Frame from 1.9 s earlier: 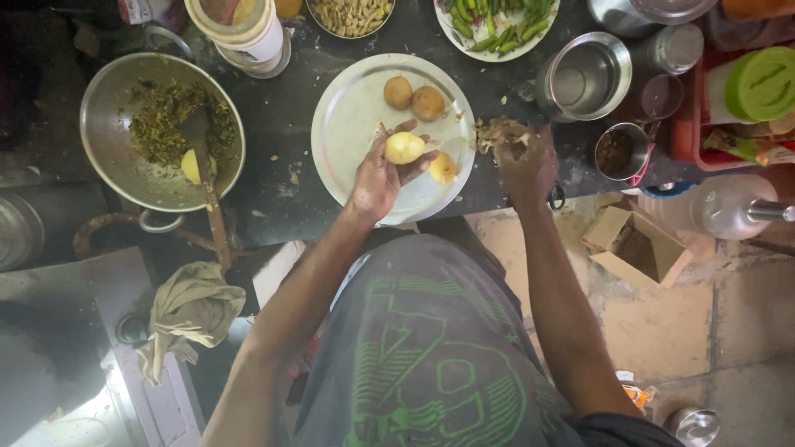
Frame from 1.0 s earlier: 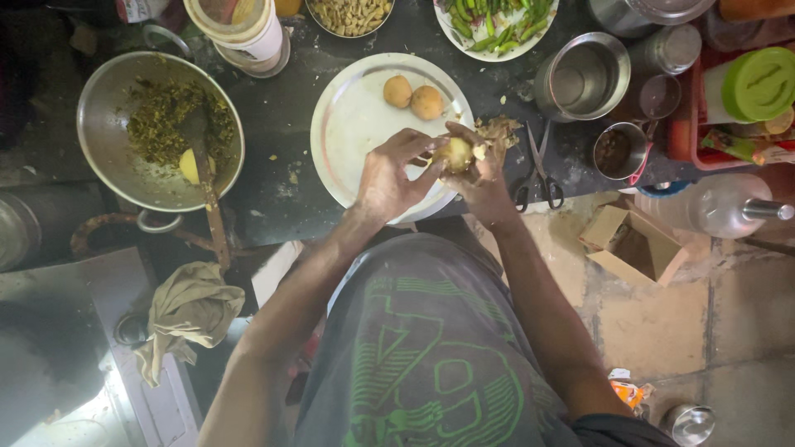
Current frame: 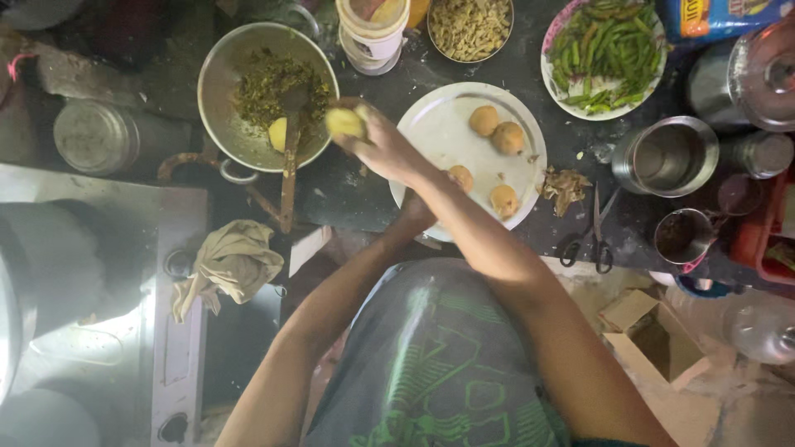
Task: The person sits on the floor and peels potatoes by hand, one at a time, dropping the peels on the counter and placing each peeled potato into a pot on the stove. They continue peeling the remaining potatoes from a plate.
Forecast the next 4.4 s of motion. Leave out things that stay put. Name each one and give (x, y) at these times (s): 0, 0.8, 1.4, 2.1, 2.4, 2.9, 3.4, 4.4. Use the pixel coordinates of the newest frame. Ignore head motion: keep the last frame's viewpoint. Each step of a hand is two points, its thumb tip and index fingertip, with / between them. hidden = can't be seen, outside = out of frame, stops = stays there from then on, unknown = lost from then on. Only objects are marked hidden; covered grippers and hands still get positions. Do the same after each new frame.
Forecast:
peeled yellow potato: (345, 123) (308, 117) stops
large boiled potato: (507, 138) (507, 138) (500, 138) (543, 186) (555, 201) (574, 218) stops
left hand: (468, 188)/(464, 176) (497, 156)/(507, 159) (475, 170)/(477, 145) (539, 184)/(542, 171) (559, 198)/(557, 189) (578, 219)/(565, 206) (572, 200)/(565, 192) (585, 218)/(590, 203)
right hand: (332, 132)/(326, 93) (573, 182)/(577, 172) (490, 142)/(503, 101) (544, 204)/(571, 166) (544, 218)/(582, 186) (565, 232)/(600, 209) (573, 232)/(612, 206) (575, 242)/(611, 210)

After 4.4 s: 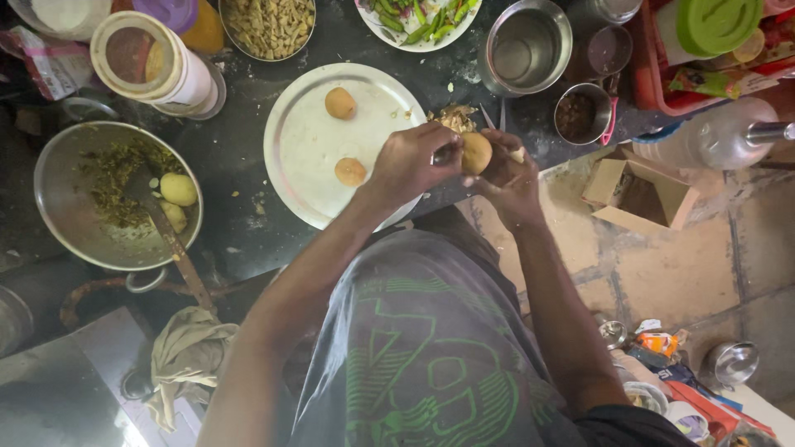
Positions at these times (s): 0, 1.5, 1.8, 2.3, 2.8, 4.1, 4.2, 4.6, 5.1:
large boiled potato: (475, 153) (484, 151) (483, 151) (479, 153) (491, 157) (490, 149) (488, 150) (486, 151) (492, 168)
left hand: (459, 158)/(456, 143) (461, 151)/(461, 139) (468, 167)/(465, 153) (464, 155)/(460, 140) (441, 137)/(435, 132) (459, 141)/(455, 132) (450, 136)/(448, 132) (466, 157)/(467, 139) (460, 152)/(467, 142)
right hand: (467, 182)/(485, 134) (472, 177)/(492, 133) (470, 175)/(490, 135) (474, 182)/(485, 135) (505, 177)/(490, 137) (507, 158)/(500, 129) (510, 159)/(502, 128) (469, 180)/(491, 135) (468, 184)/(496, 132)

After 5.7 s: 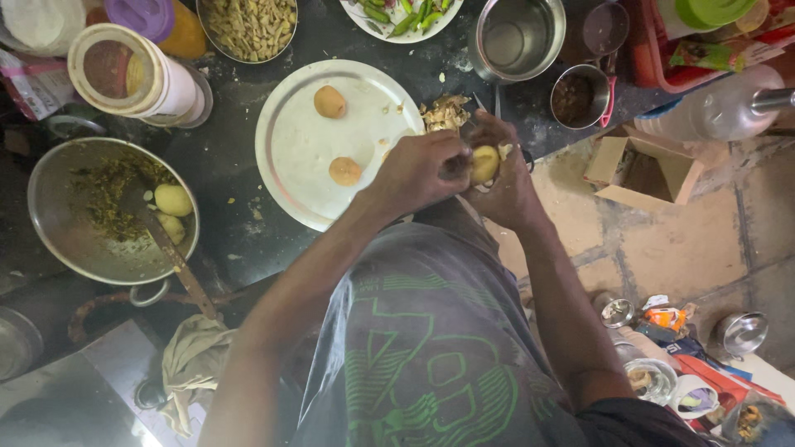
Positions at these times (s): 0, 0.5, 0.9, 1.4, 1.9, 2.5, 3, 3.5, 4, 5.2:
large boiled potato: (484, 163) (484, 159) (485, 158) (486, 150) (486, 151) (490, 137) (479, 149) (481, 157) (480, 159) (484, 167)
left hand: (466, 172)/(466, 156) (441, 143)/(444, 136) (466, 177)/(467, 154) (438, 135)/(436, 132) (433, 133)/(436, 124) (469, 155)/(460, 137) (459, 148)/(457, 137) (455, 155)/(453, 145) (460, 152)/(459, 140) (440, 133)/(435, 127)
right hand: (454, 183)/(484, 115) (455, 180)/(485, 122) (460, 172)/(484, 119) (467, 172)/(488, 126) (507, 146)/(497, 122) (491, 147)/(501, 111) (465, 157)/(473, 122) (460, 180)/(483, 133) (455, 178)/(487, 127) (488, 169)/(484, 128)

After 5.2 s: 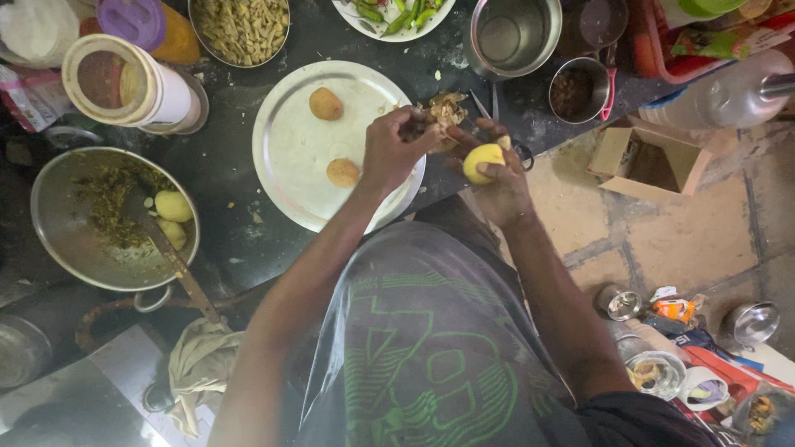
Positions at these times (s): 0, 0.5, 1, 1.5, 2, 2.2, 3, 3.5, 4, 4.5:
large boiled potato: (483, 163) (477, 155) (472, 162) (477, 161) (536, 153) (474, 130) (121, 178) stops
small brown potato: (342, 173) (342, 173) (342, 173) (342, 173) (342, 173) (342, 173) (342, 173) (342, 173) (332, 164) (314, 180)
small split-skinned potato: hidden hidden hidden hidden hidden hidden hidden (386, 160) (367, 157) (344, 175)
left hand: (436, 131)/(431, 125) (463, 150)/(467, 135) (455, 167)/(459, 146) (449, 131)/(444, 117) (462, 101)/(469, 99) (440, 123)/(443, 100) (327, 153)/(315, 131) (336, 184)/(302, 140) (349, 176)/(324, 139) (332, 188)/(302, 144)
right hand: (485, 166)/(481, 124) (465, 175)/(467, 136) (461, 182)/(455, 142) (473, 181)/(468, 132) (570, 137)/(547, 130) (471, 112)/(447, 110) (157, 173)/(146, 158) (392, 172)/(397, 129) (359, 175)/(354, 137) (320, 143)/(320, 107)

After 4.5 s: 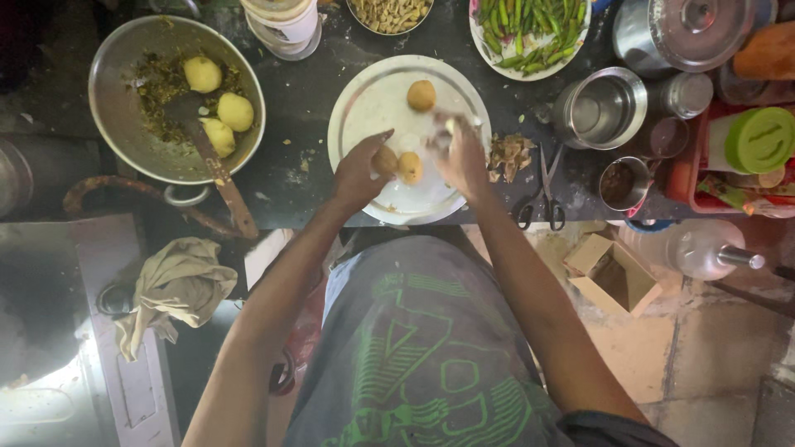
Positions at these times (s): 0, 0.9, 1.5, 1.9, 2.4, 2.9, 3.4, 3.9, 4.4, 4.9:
round boiled potato: (421, 94) (447, 141) (470, 158) (468, 161) (479, 169) (487, 174) (493, 174) (492, 174) (493, 175) (501, 179)
left hand: (397, 177)/(393, 126) (437, 159)/(434, 145) (463, 167)/(460, 157) (462, 170)/(460, 159) (442, 139)/(446, 141) (477, 167)/(481, 155) (486, 177)/(485, 159) (488, 169)/(484, 155) (494, 174)/(487, 156) (490, 171)/(491, 164)
right hand: (415, 132)/(431, 102) (446, 155)/(455, 123) (456, 182)/(487, 148) (454, 184)/(484, 152) (483, 187)/(497, 153) (491, 193)/(505, 156) (490, 195)/(510, 161) (495, 195)/(514, 160) (493, 198)/(512, 165) (492, 194)/(522, 159)

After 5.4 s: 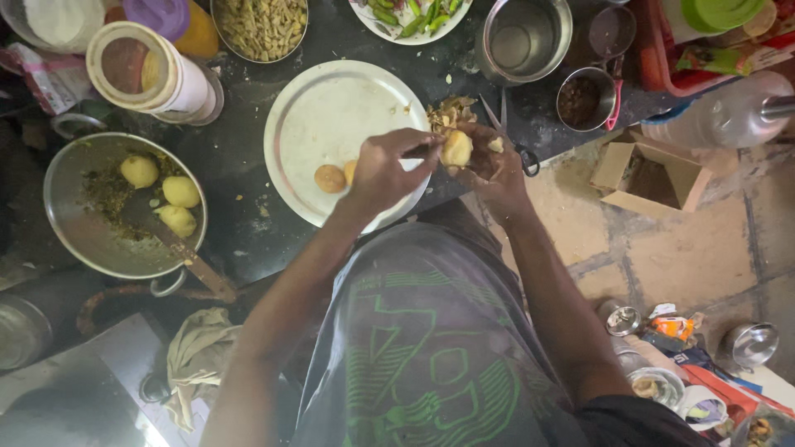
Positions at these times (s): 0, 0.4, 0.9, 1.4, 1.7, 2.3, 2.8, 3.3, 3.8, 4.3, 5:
round boiled potato: (456, 148) (458, 148) (453, 150) (451, 156) (455, 151) (509, 140) (531, 149) (507, 148) (488, 150) (483, 153) (479, 153)
left hand: (434, 153)/(433, 138) (444, 158)/(437, 146) (438, 160)/(428, 145) (435, 162)/(429, 143) (420, 140)/(420, 132) (425, 124)/(419, 121) (450, 126)/(451, 123) (481, 137)/(484, 121) (468, 159)/(462, 142) (460, 156)/(458, 145) (462, 162)/(452, 148)
right hand: (450, 170)/(462, 127) (445, 176)/(461, 126) (440, 176)/(454, 128) (434, 179)/(455, 134) (450, 174)/(461, 127) (521, 149)/(519, 120) (535, 164)/(546, 130) (496, 171)/(523, 132) (469, 167)/(510, 141) (464, 172)/(506, 142) (460, 175)/(500, 146)

